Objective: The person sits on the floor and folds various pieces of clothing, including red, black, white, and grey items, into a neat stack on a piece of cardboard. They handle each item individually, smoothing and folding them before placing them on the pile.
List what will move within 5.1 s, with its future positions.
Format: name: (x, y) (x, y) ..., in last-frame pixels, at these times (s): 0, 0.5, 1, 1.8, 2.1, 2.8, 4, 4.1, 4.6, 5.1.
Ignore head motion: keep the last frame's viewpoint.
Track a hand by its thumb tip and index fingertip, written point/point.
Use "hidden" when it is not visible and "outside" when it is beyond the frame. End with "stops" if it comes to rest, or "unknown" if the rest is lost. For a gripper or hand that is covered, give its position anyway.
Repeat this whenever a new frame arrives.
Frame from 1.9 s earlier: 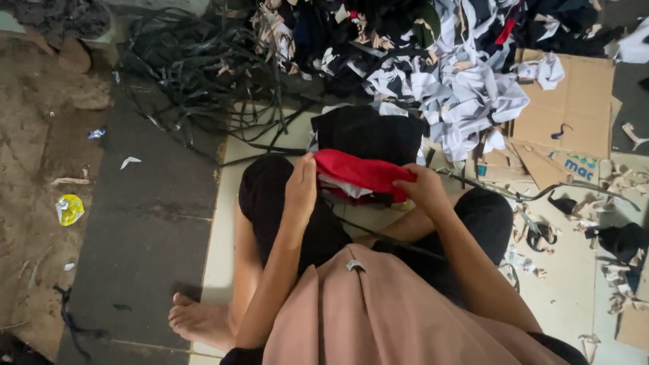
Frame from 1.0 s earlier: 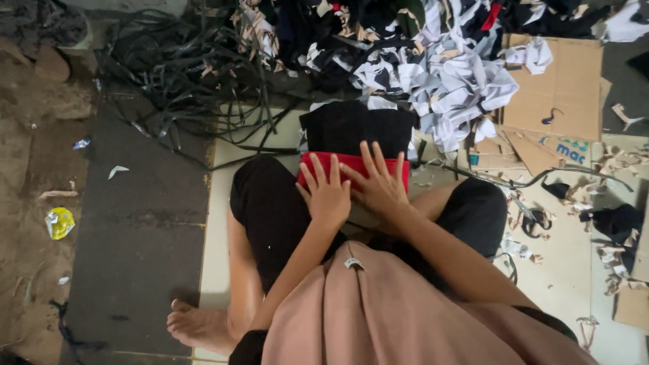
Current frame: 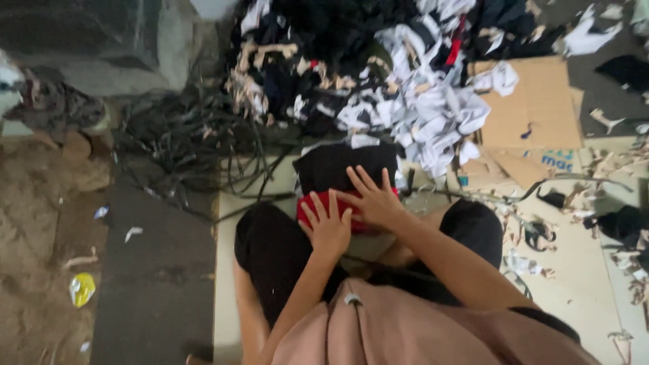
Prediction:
dark green fabric strip: (377, 56) (377, 56) (377, 56) (377, 56) (361, 109) (361, 210) (332, 214) (340, 205) (349, 201) (348, 174)
left hand: (349, 211)/(330, 194) (354, 212)/(338, 194) (371, 150)/(356, 128) (364, 123)/(364, 122) (366, 132)/(362, 125) (337, 217)/(339, 194) (313, 229)/(316, 226) (319, 231)/(316, 227) (327, 225)/(315, 219) (305, 210)/(298, 201)
right hand: (349, 215)/(335, 192) (350, 214)/(341, 191) (365, 149)/(359, 125) (367, 129)/(368, 128) (377, 151)/(372, 140) (376, 164)/(385, 149) (366, 187)/(350, 185) (371, 174)/(360, 173) (352, 209)/(336, 235) (380, 147)/(377, 145)

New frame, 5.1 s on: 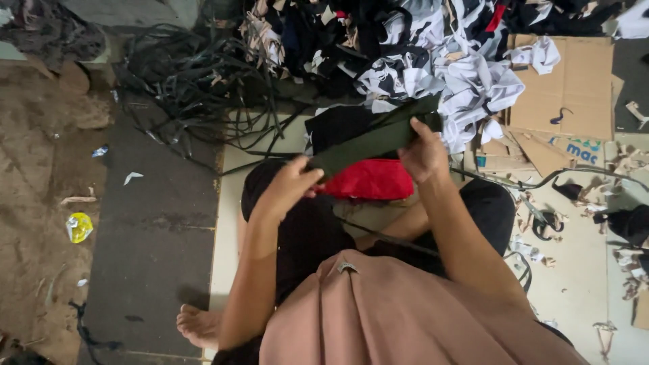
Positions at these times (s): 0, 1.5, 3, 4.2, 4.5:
dark green fabric strip: (373, 140) (350, 139) (377, 139) stops
white fabric scrap with cutouts: hidden (454, 117) (454, 117) (429, 133) (393, 107)
left hand: (320, 175)/(312, 164) (343, 155)/(329, 139) (452, 149)/(449, 121) (418, 135)/(422, 117) (352, 120)/(351, 106)
right hand: (412, 115)/(407, 112) (350, 160)/(354, 137) (456, 141)/(467, 106) (445, 132)/(447, 119) (427, 92)/(427, 84)

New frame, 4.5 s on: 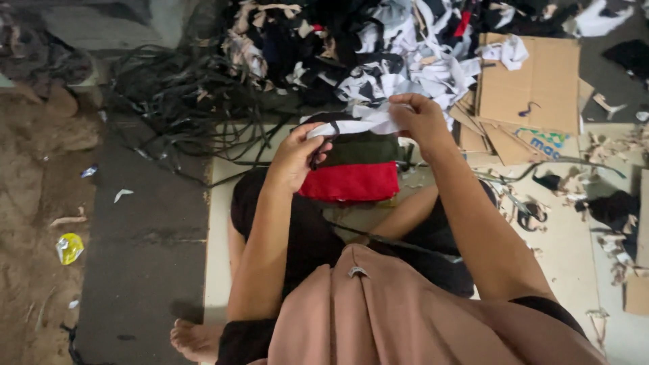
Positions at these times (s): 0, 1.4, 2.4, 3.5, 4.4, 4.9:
white fabric scrap with cutouts: (363, 124) (351, 143) (353, 146) (338, 147) (338, 147) hidden
square cardboard sheet: (528, 83) (528, 83) (528, 83) (560, 85) (473, 138) (306, 156)
left hand: (322, 138)/(321, 125) (299, 146)/(300, 137) (398, 147)/(382, 130) (500, 114)/(505, 109) (402, 105)/(408, 91) (284, 189)/(256, 171)
right hand: (392, 108)/(393, 99) (385, 137)/(384, 126) (387, 150)/(387, 135) (516, 118)/(516, 118) (509, 159)/(463, 129) (320, 193)/(303, 177)

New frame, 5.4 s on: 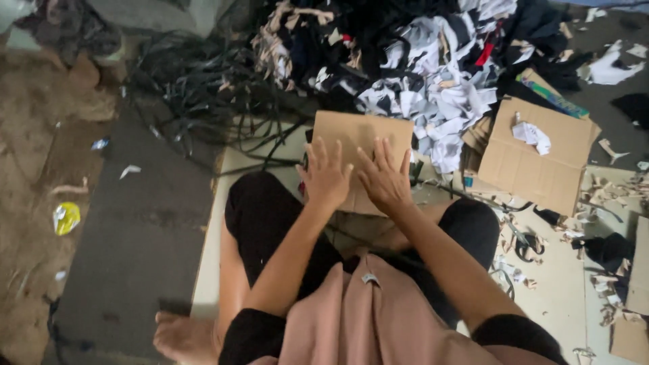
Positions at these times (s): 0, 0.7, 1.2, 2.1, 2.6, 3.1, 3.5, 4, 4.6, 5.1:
square cardboard sheet: (360, 162) (362, 166) (372, 170) (366, 155) stops
small white fabric piece: hidden (457, 153) (457, 153) (457, 153) (452, 150) (457, 130) (364, 155) (337, 158) (331, 162) (321, 157)
left hand: (349, 164)/(336, 143) (362, 171)/(355, 149) (361, 166)/(354, 145) (428, 157)/(430, 139) (443, 180)/(449, 161) (437, 124)/(422, 117) (341, 155)/(337, 143) (322, 178)/(319, 166) (319, 174)/(314, 158) (323, 166)/(316, 150)
right hand: (359, 173)/(358, 149) (359, 170)/(359, 147) (365, 167)/(366, 146) (434, 158)/(434, 148) (451, 174)/(457, 169) (462, 139)/(456, 132) (388, 157)/(389, 151) (354, 164)/(357, 163) (331, 171)/(340, 168) (325, 162)/(332, 165)

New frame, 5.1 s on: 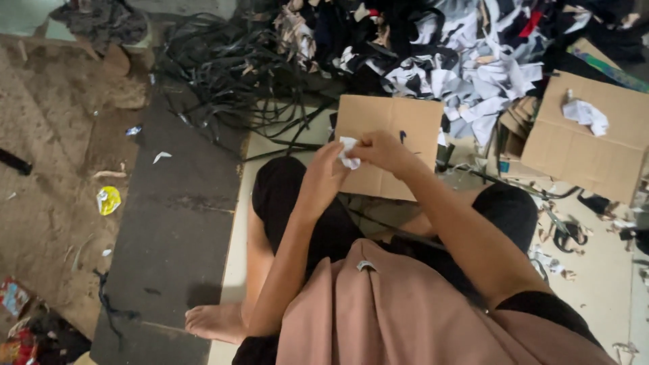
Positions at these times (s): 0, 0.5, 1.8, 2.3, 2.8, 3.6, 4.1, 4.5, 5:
small white fabric piece: (350, 153) (386, 127) (402, 114) (409, 103) (448, 87) (448, 87) (448, 87) (448, 87) hidden
bunch of white and grey fabric scraps: hidden (495, 73) (495, 73) (495, 73) (495, 73) (480, 96) (602, 17) outside (383, 124)
left hand: (350, 160)/(342, 143) (364, 130)/(361, 120) (364, 133)/(350, 121) (378, 149)/(363, 132) (448, 128)/(439, 96) (457, 132)/(466, 98) (598, 31)/outside outside (360, 112)/(354, 99)
right hand: (351, 153)/(358, 157) (359, 156)/(350, 114) (382, 152)/(382, 126) (366, 151)/(363, 130) (434, 119)/(438, 89) (483, 111)/(479, 98) (636, 11)/outside unknown

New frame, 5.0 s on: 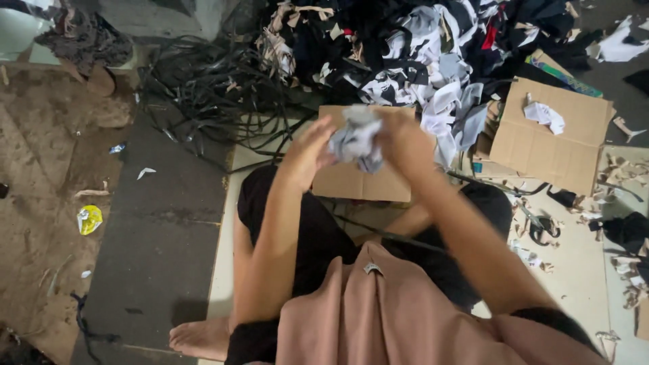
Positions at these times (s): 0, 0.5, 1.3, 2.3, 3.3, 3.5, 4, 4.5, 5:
bunch of white and grey fabric scraps: (357, 140) (359, 158) (362, 160) (353, 160) (357, 185) stops
grey fabric piece: hidden (366, 152) (379, 126) (351, 147) (390, 152) (410, 134) (374, 155) (370, 152) (372, 147)
left hand: (332, 128)/(328, 117) (342, 174)/(332, 162) (343, 182)/(341, 168) (346, 171)/(342, 157) (369, 163)/(368, 149) (364, 145)/(361, 132) (327, 148)/(328, 143) (326, 155)/(323, 147) (323, 157)/(320, 147)
right hand: (379, 137)/(382, 117) (403, 161)/(408, 158) (392, 131)/(391, 122) (345, 168)/(345, 161) (391, 122)/(388, 126) (409, 109)/(409, 111) (395, 131)/(396, 137) (402, 146)/(408, 127) (344, 145)/(342, 138)

